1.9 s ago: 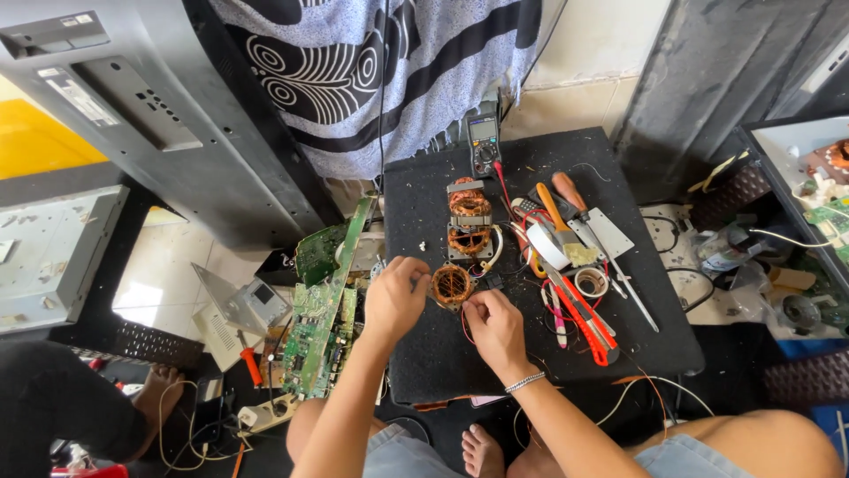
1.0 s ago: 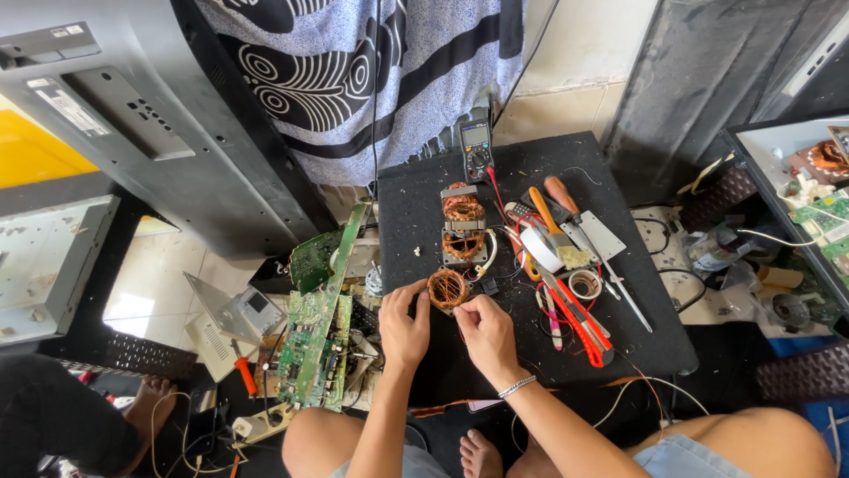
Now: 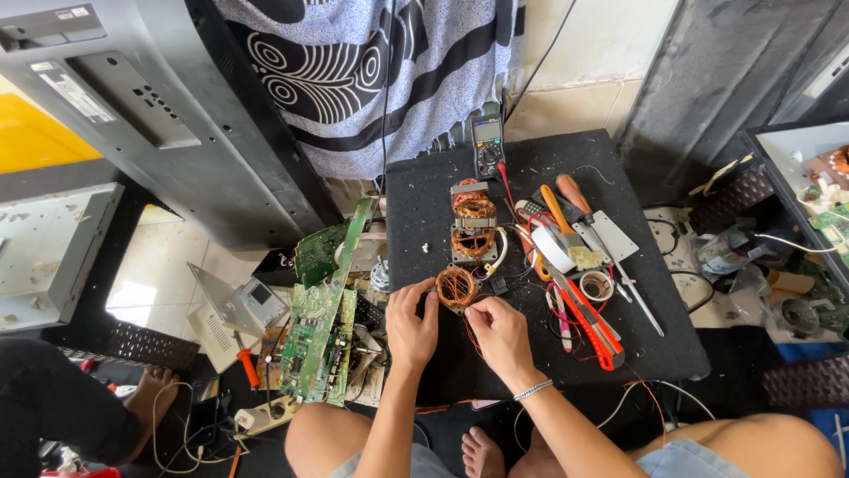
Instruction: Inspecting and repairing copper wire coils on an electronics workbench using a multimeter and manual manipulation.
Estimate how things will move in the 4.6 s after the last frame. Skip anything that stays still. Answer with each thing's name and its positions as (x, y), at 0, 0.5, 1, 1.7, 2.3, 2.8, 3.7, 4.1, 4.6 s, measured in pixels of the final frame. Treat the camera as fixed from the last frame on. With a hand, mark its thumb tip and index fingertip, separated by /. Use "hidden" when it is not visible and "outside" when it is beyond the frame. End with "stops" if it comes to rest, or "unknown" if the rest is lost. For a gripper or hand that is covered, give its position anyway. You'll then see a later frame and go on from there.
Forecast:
left hand: (434, 294)/(435, 281) (434, 294)/(435, 282) (433, 295)/(434, 281) (433, 295)/(431, 279) (432, 294)/(432, 277) (431, 288)/(435, 280) (420, 278)/(423, 276) (340, 231)/(354, 232) (335, 175)/(349, 172)
right hand: (470, 312)/(470, 316) (468, 310)/(469, 312) (472, 311)/(470, 309) (469, 313)/(470, 307) (477, 306)/(475, 300) (470, 305)/(477, 305) (482, 324)/(482, 312) (507, 320)/(499, 310) (416, 278)/(414, 273)

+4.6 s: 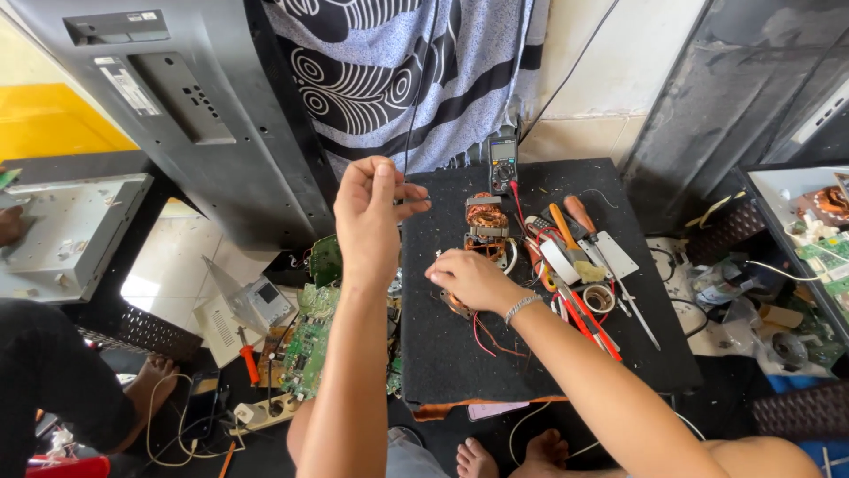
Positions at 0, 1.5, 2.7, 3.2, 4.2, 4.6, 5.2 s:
copper-wound motor stator: (456, 300) (466, 298) (471, 292) (463, 305) (463, 325) (444, 324) (450, 323)
long copper wire strand: hidden hidden (446, 218) (454, 253) (489, 261) (478, 256) (465, 285)
left hand: (379, 171)/(391, 169) (459, 275)/(460, 273) (468, 297)/(457, 275) (462, 298)/(453, 278) (461, 306)/(463, 298) (441, 297)/(450, 293) (451, 300)/(455, 294)
right hand: (434, 276)/(431, 273) (505, 247)/(482, 247) (452, 134)/(451, 164) (460, 252)/(469, 257) (514, 203)/(532, 216) (511, 188)/(528, 216) (486, 261)/(463, 256)

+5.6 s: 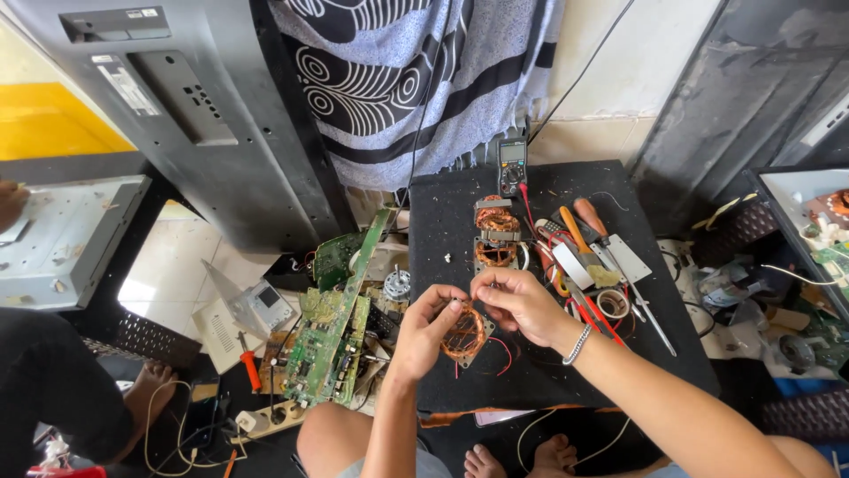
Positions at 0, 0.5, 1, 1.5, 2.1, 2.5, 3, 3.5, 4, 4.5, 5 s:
copper-wound motor stator: (463, 335) (467, 340) (429, 335) (448, 330) (444, 321) stops
long copper wire strand: (471, 300) (477, 307) (488, 291) (504, 275) (526, 242) (522, 258) (509, 261) (506, 267) (509, 271) (516, 276) (511, 278)
left hand: (461, 306)/(466, 300) (472, 309)/(480, 303) (431, 309)/(439, 304) (447, 306)/(451, 301) (520, 273)/(515, 249) (511, 262)/(520, 259) (502, 266)/(505, 261) (502, 272)/(503, 268) (500, 274)/(503, 272) (508, 281)/(511, 280) (508, 285)/(512, 282)
right hand: (479, 293)/(472, 295) (490, 283)/(497, 298) (536, 242)/(561, 260) (563, 224)/(559, 206) (540, 248)/(532, 243) (526, 252)/(523, 248) (516, 262)/(510, 263) (511, 267)/(506, 269) (517, 261)/(510, 265) (526, 273)/(517, 279) (515, 276)/(512, 273)

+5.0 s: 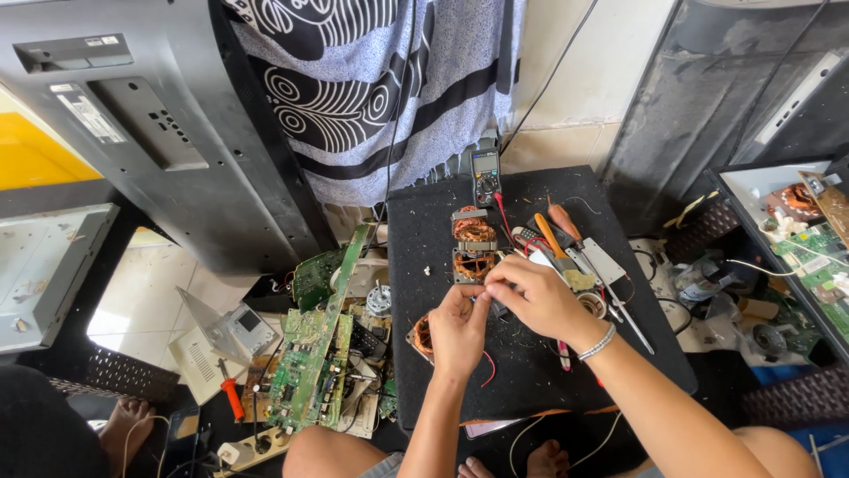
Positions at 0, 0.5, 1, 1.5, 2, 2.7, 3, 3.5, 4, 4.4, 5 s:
copper-wound motor stator: (422, 337) (441, 332) (453, 331) (455, 336) (450, 334) (444, 334) (441, 335) (439, 329) (440, 339) (461, 327) (455, 294)
long copper wire strand: (486, 289) (497, 293) (512, 299) (526, 313) (536, 301) (634, 230) stops
left hand: (484, 297)/(487, 293) (475, 324)/(454, 293) (469, 330)/(460, 315) (467, 336)/(459, 320) (465, 338)/(456, 322) (469, 354)/(434, 290) (467, 358)/(438, 308) (464, 350)/(435, 308) (449, 340)/(419, 304) (452, 317)/(433, 313) (452, 284)/(431, 277)
right hand: (489, 287)/(486, 285) (523, 259)/(524, 277) (572, 283)/(585, 290) (636, 282)/(642, 297) (654, 261)/(656, 277) (475, 317)/(463, 302) (466, 320)/(463, 325) (457, 300)/(451, 313) (447, 301)/(438, 311) (459, 298)/(450, 308) (462, 271)/(450, 275)

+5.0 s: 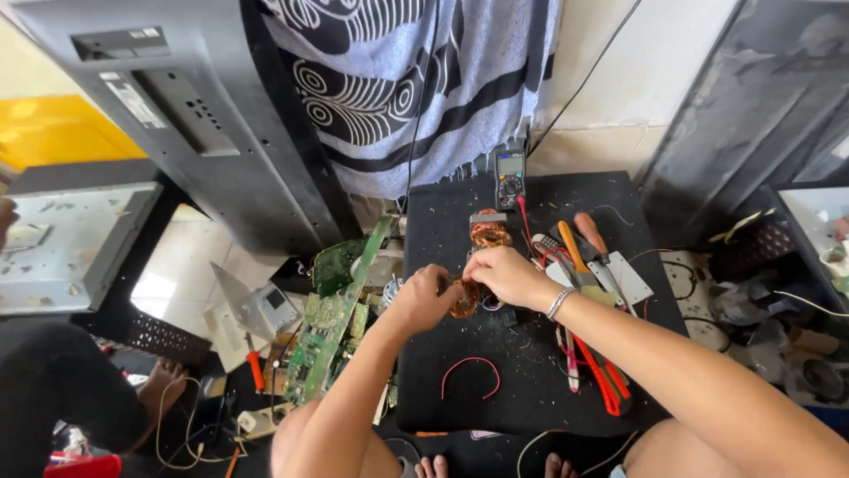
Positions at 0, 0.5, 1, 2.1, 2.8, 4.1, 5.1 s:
copper-wound motor stator: (463, 297) (454, 285) (447, 246) (437, 232) (458, 209) (429, 222) (426, 223)
left hand: (463, 286)/(445, 275) (447, 267)/(436, 268) (446, 234)/(438, 237) (424, 217)/(427, 233) (434, 219)/(429, 209) (390, 211)/(427, 214) (387, 216)/(429, 215)
right hand: (473, 275)/(461, 277) (457, 257)/(448, 263) (462, 234)/(453, 238) (436, 268)/(436, 232) (478, 205)/(476, 199) (443, 248)/(434, 242) (444, 253)/(429, 252)

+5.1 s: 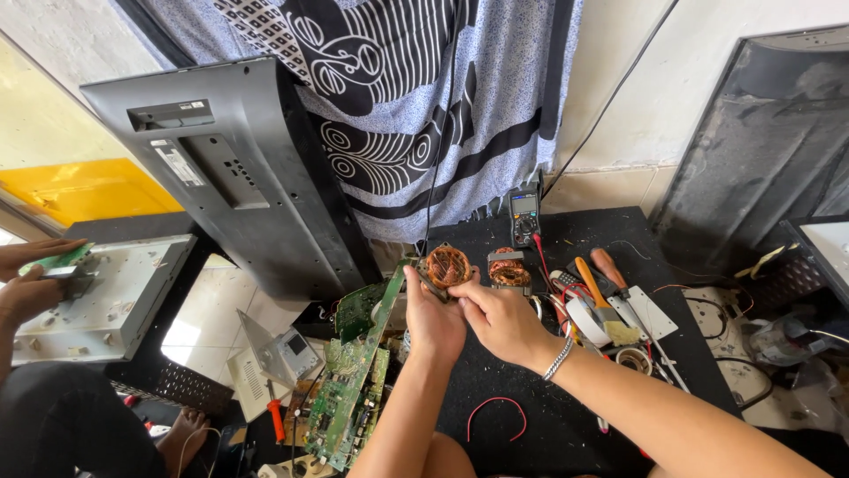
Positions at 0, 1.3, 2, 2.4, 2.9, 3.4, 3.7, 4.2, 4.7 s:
copper-wound motor stator: (447, 268) (439, 290) (464, 340) (465, 341) (470, 337) (470, 337) (472, 328) (465, 341) (465, 341)
long copper wire strand: hidden (551, 285) (569, 274) (621, 242) (596, 279) (652, 250) (666, 255) (545, 318) (562, 336)
left hand: (409, 263)/(448, 260) (421, 277)/(438, 291) (457, 343)/(451, 343) (464, 329)/(436, 350) (585, 291)/(580, 287) (533, 351)/(521, 367) (493, 347)/(486, 352) (537, 326)/(539, 324) (475, 412)/(469, 424)
right hand: (466, 296)/(451, 296) (610, 230)/(602, 218) (617, 222)/(603, 237) (675, 193)/(650, 193) (623, 213)/(602, 204) (763, 174)/(749, 171) (796, 169)/(774, 176) (552, 310)/(572, 325) (654, 253)/(654, 257)

